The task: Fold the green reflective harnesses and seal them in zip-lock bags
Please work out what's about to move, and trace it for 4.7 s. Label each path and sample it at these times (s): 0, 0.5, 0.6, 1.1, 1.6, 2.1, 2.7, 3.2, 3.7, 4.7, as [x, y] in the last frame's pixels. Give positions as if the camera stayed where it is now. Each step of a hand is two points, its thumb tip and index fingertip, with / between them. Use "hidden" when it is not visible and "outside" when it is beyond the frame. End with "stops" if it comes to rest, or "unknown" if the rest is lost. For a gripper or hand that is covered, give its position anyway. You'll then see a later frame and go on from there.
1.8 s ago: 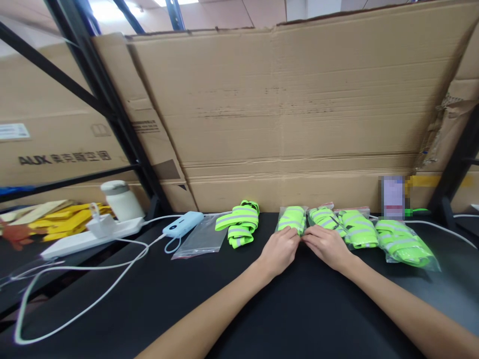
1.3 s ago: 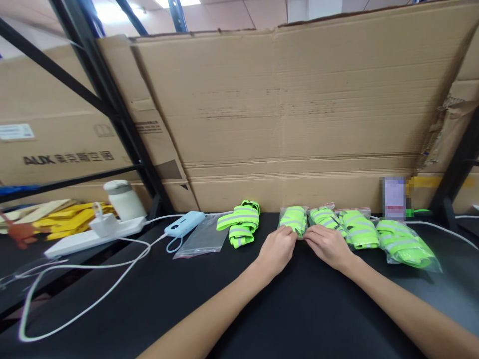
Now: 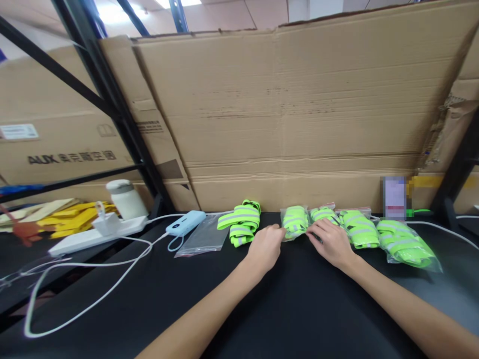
left hand: [275, 237]/[280, 242] [274, 238]/[277, 244] [273, 239]/[278, 243] [276, 236]/[283, 239] [277, 237]/[284, 241] [291, 239]/[290, 243] [291, 239]/[294, 242] [296, 242]/[297, 244] [298, 243]/[301, 245] [292, 241]/[294, 243]
right hand: [310, 231]/[309, 234] [309, 231]/[308, 235] [309, 231]/[308, 235] [309, 231]/[308, 234] [309, 232]/[308, 235] [310, 233]/[309, 237] [308, 235]/[307, 239] [305, 238]/[305, 242] [304, 238]/[305, 245] [308, 237]/[305, 241]

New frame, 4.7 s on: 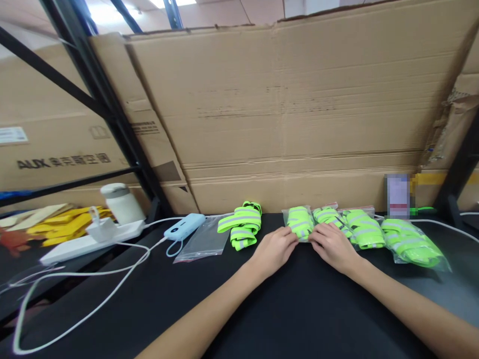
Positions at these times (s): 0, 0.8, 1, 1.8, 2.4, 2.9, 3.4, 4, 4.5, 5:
green reflective harness: [243, 225] [243, 225] [243, 225] [243, 225] [243, 225] [243, 225] [243, 225] [243, 225] [243, 225] [254, 222]
left hand: [296, 242]/[298, 244] [291, 243]/[295, 245] [294, 243]/[299, 246] [281, 243]/[295, 246] [284, 247]/[297, 249] [289, 229]/[294, 220] [291, 224]/[287, 228] [292, 231]/[286, 234] [290, 236]/[290, 229] [265, 223]/[252, 212]
right hand: [312, 238]/[309, 242] [311, 239]/[308, 244] [312, 239]/[309, 243] [313, 239]/[311, 244] [313, 239]/[309, 243] [317, 230]/[308, 222] [318, 225]/[326, 213] [307, 243]/[306, 241] [305, 250]/[299, 245] [305, 251]/[300, 245]

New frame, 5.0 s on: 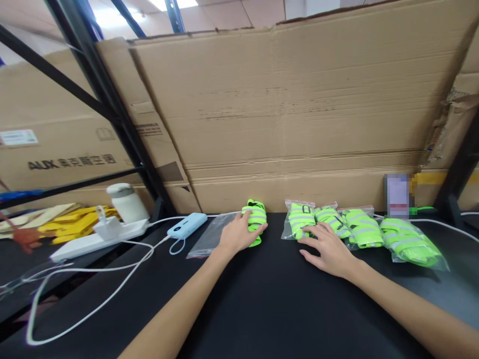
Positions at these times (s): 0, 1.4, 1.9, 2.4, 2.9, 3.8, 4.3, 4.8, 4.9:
green reflective harness: [254, 221] [274, 230] [271, 226] [272, 225] [270, 219] [269, 214] [268, 212] [265, 218] [263, 218]
empty clear zip-lock bag: [209, 237] [275, 221] [301, 226] [300, 226] [300, 227] [300, 228] [300, 228] [313, 216] [316, 215]
left hand: [264, 222]/[252, 212] [265, 207]/[265, 210] [279, 224]/[280, 221] [283, 254]/[278, 216] [275, 224]/[270, 212] [269, 218]/[266, 211] [272, 220]/[266, 219] [259, 214]/[248, 227] [252, 212]/[242, 212]
right hand: [303, 250]/[299, 244] [302, 250]/[295, 228] [314, 235]/[305, 220] [308, 243]/[304, 224] [307, 243]/[303, 225] [309, 245]/[304, 225] [306, 245]/[303, 226] [309, 235]/[309, 216] [311, 233]/[309, 217]

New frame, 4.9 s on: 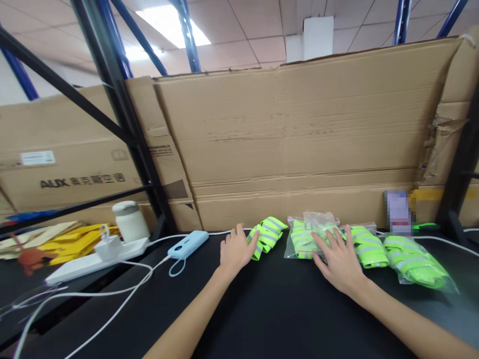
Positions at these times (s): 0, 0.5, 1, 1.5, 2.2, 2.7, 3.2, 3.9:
green reflective harness: [267, 235] [270, 237] [271, 236] [272, 237] [274, 231] [269, 229] [295, 252] [299, 253]
empty clear zip-lock bag: [320, 232] [333, 238] [372, 238] [353, 247] [341, 233] stops
left hand: [257, 229]/[246, 230] [277, 253]/[263, 229] [273, 250]/[264, 232] [273, 251]/[265, 232] [265, 241]/[268, 237] [263, 227]/[263, 237] [292, 250]/[296, 254] [288, 263]/[287, 228]
right hand: [315, 251]/[313, 234] [338, 238]/[334, 237] [388, 210]/[383, 210] [342, 229]/[348, 235] [328, 242]/[332, 227] [307, 286]/[289, 266] [307, 283]/[304, 240] [314, 276]/[316, 272]

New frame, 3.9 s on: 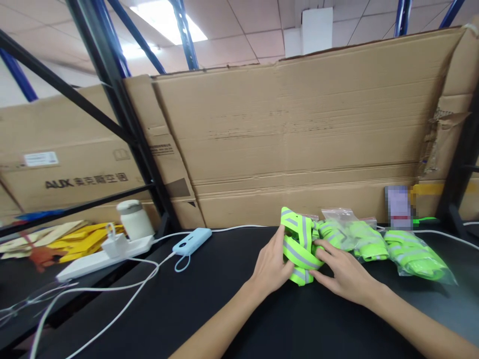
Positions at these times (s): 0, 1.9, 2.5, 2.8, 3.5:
green reflective harness: [299, 247] [280, 251] [290, 252] [290, 253] [283, 246]
right hand: [315, 269]/[317, 265] [312, 280]/[316, 275] [318, 267]/[326, 267] [321, 270]/[319, 263] [327, 272]/[319, 272]

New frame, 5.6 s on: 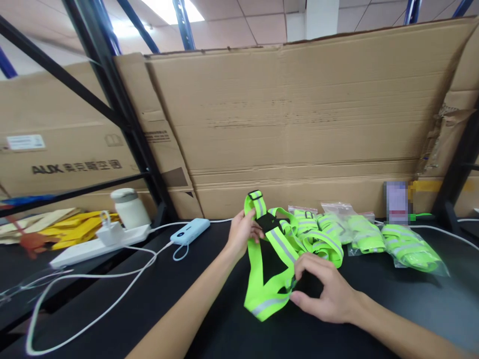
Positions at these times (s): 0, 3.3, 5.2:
green reflective harness: [281, 245] [264, 162] [300, 307]
right hand: [292, 294]/[299, 284] [352, 135]/[336, 135] outside/[364, 333]

